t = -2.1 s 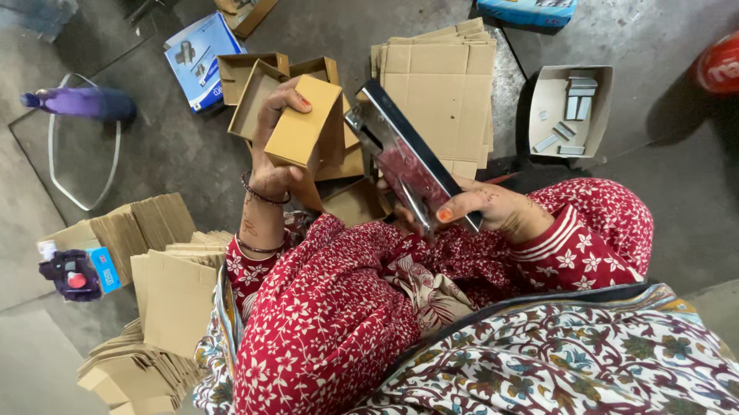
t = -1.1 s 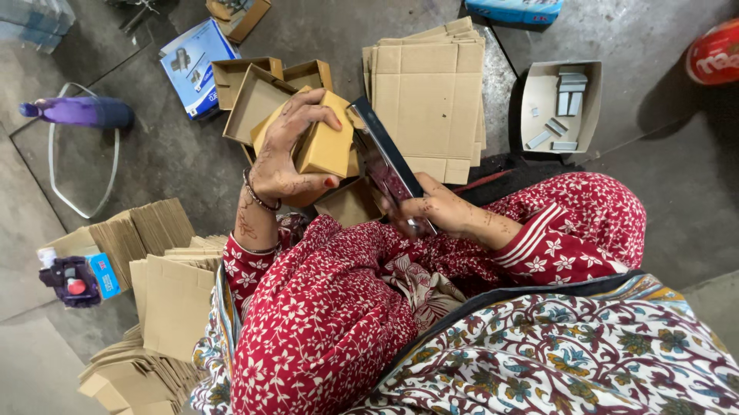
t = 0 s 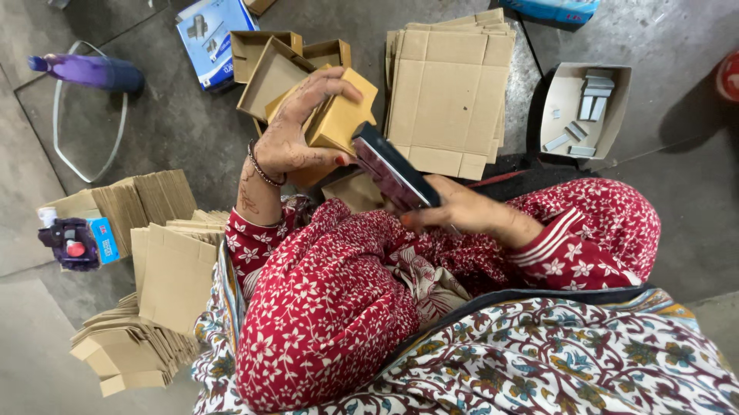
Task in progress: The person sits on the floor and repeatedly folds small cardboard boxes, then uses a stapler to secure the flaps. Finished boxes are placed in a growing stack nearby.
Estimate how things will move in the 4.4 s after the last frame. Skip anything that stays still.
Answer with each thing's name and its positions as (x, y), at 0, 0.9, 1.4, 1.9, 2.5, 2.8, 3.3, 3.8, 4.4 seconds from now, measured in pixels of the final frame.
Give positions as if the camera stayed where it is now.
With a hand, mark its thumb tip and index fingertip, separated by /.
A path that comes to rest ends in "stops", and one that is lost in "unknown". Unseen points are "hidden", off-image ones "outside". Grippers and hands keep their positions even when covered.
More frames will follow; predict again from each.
metal plier stapler: (395, 173) (459, 95) (459, 95) (459, 95) (459, 95) (459, 95) (448, 95) (414, 134) (409, 143)
small yellow-brown cardboard box: (333, 127) (408, 119) (403, 155) (396, 143) (402, 169) (400, 167) (353, 122) (330, 120) (338, 124)
left hand: (352, 165)/(350, 97) (378, 139)/(383, 76) (381, 135)/(405, 110) (373, 123)/(389, 96) (386, 116)/(410, 114) (378, 106)/(424, 123) (301, 81)/(344, 62) (308, 130)/(320, 81) (340, 152)/(347, 103)
right hand: (405, 225)/(390, 209) (458, 95)/(454, 94) (441, 118)/(425, 112) (427, 130)/(433, 96) (423, 121)/(437, 119) (418, 120)/(428, 114) (445, 133)/(470, 89) (435, 166)/(394, 174) (421, 205)/(387, 176)

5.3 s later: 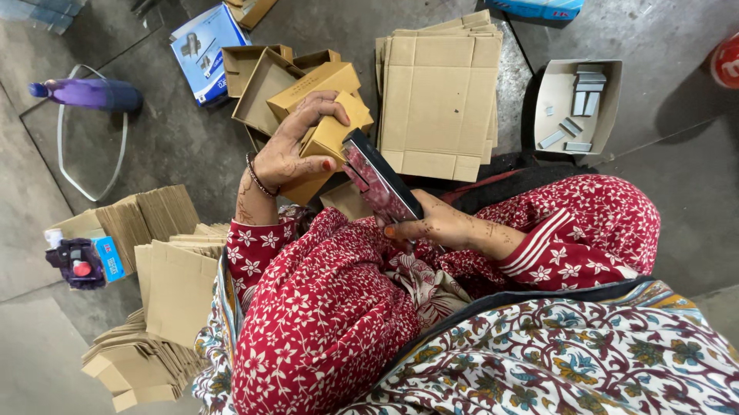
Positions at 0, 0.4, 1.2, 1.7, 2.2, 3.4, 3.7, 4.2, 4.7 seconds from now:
metal plier stapler: (381, 179) (396, 156) (477, 70) (468, 59) hidden (445, 87) (444, 89) (430, 100) (409, 141)
small yellow-brown cardboard box: (329, 144) (303, 132) (322, 99) stops
creased cardboard box blank: (439, 106) (439, 106) (428, 102) (372, 84) (415, 127) (415, 177) (394, 165) (329, 133) (324, 130)
left hand: (333, 167)/(341, 122) (329, 149)/(317, 106) (406, 124)/(399, 92) (320, 86)/(323, 52) (358, 111)/(366, 79) (392, 128)/(420, 107) (346, 112)/(392, 98) (303, 139)/(323, 84) (323, 159)/(330, 104)
right hand: (388, 235)/(381, 228) (411, 201)/(394, 163) (451, 108)/(458, 97) (452, 109)/(483, 61) (468, 81)/(471, 37) (415, 118)/(428, 109) (425, 105)/(441, 75) (433, 124)/(425, 109) (436, 191)/(400, 184)

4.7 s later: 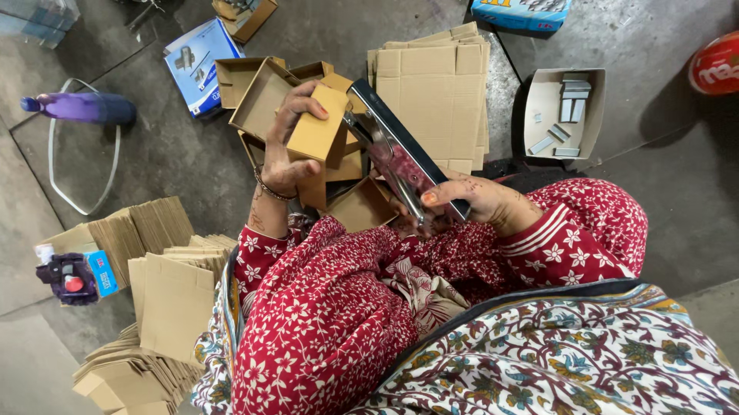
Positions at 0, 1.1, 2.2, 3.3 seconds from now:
metal plier stapler: (401, 150) (415, 129) (452, 79) (431, 144)
creased cardboard box blank: (318, 141) (320, 142) (409, 169) (409, 169)
left hand: (317, 169)/(323, 115) (277, 126)/(303, 86) (393, 96)/(387, 65) (418, 149)/(426, 119)
right hand: (429, 198)/(394, 192) (432, 189)/(400, 142) (448, 116)/(474, 51) (437, 129)/(425, 125)

